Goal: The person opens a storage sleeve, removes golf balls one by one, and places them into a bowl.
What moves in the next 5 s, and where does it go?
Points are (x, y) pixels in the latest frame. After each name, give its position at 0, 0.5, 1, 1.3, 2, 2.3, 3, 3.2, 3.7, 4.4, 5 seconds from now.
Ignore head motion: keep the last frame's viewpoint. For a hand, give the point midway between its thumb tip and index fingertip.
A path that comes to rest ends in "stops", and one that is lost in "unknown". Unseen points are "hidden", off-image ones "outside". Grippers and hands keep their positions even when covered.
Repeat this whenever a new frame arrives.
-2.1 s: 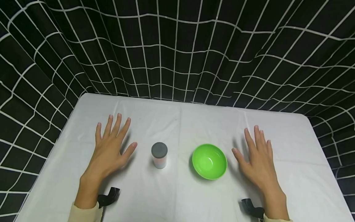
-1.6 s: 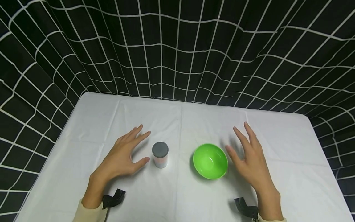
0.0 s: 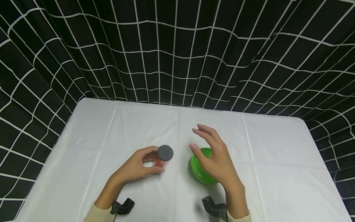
clear plastic storage sleeve: (162, 159) (160, 153) (156, 152) (154, 153) (152, 156) (152, 156) (154, 156) (153, 155) (152, 156) (152, 155) (145, 150)
dark gray sleeve cap: (165, 153) (176, 151) (174, 151) (174, 153) (172, 156) (171, 158) (173, 158) (172, 157) stops
orange golf ball: (162, 160) (167, 151) (165, 151) (165, 152) (163, 156) (162, 157) (164, 157) (163, 156) (163, 156) (163, 157) (154, 149)
orange golf ball: (159, 164) (158, 153) (154, 152) (153, 152) (151, 155) (151, 156) (152, 156) (152, 155) (150, 155) (150, 155) (141, 150)
blue golf ball: hidden (149, 154) (144, 154) (143, 154) hidden hidden hidden hidden hidden hidden (130, 154)
left hand: (173, 158) (175, 151) (169, 149) (168, 150) (166, 152) (166, 153) (168, 153) (167, 152) (166, 152) (165, 153) (158, 149)
right hand: (198, 136) (188, 142) (180, 149) (179, 152) (177, 154) (177, 156) (178, 156) (178, 155) stops

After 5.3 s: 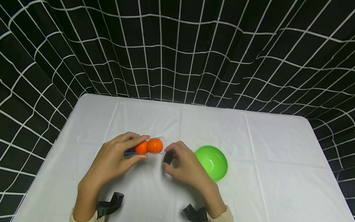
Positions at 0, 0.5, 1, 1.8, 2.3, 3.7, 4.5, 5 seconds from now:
clear plastic storage sleeve: (145, 147) (145, 147) (146, 147) (147, 148) (146, 146) (151, 142) (149, 143) (147, 141)
dark gray sleeve cap: (168, 157) (165, 162) (170, 165) stops
orange golf ball: (155, 146) (155, 145) (157, 145) (158, 146) (157, 145) (168, 146) (179, 144) (194, 147)
orange golf ball: (141, 147) (142, 148) (143, 147) (143, 148) (142, 145) (152, 143) (149, 143) (145, 141)
blue golf ball: (130, 150) (131, 151) (132, 151) (132, 149) (130, 148) (136, 139) (134, 146) hidden
right hand: (174, 154) (172, 158) (177, 161) (178, 161) (182, 146) (178, 144) (187, 142) (201, 145)

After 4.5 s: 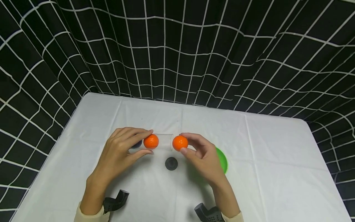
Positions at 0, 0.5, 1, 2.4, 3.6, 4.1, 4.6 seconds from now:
orange golf ball: (180, 143) (195, 146) (205, 149) (207, 159) hidden hidden hidden
right hand: (188, 141) (202, 144) (210, 146) (211, 153) (195, 145) (187, 146) (186, 146)

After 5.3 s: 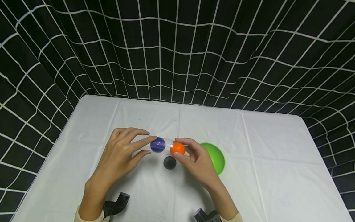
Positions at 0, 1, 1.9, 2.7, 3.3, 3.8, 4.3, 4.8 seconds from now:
orange golf ball: (177, 149) (193, 145) (215, 150) (217, 155) (210, 165) stops
blue golf ball: (158, 145) (157, 145) (139, 140) (140, 144) (140, 148) (139, 140) (155, 145) (167, 147)
right hand: (183, 145) (200, 144) (216, 146) (219, 152) (213, 147) (195, 146) (186, 146) (186, 146)

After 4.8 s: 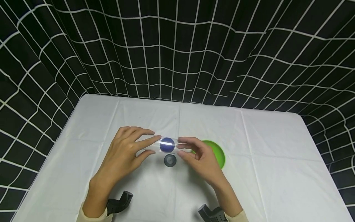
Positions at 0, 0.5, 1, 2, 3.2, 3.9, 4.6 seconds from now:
blue golf ball: (167, 145) (177, 146) (182, 145) (201, 149) (200, 159) stops
right hand: (186, 144) (187, 144) (192, 142) (206, 148) (217, 139) stops

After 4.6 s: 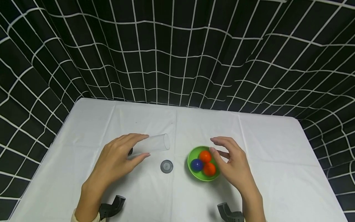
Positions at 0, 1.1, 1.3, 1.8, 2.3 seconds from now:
clear plastic storage sleeve: (148, 145) (143, 148) (140, 149) (141, 153) (142, 154)
left hand: (159, 142) (157, 145) (155, 148) (156, 152) (156, 153)

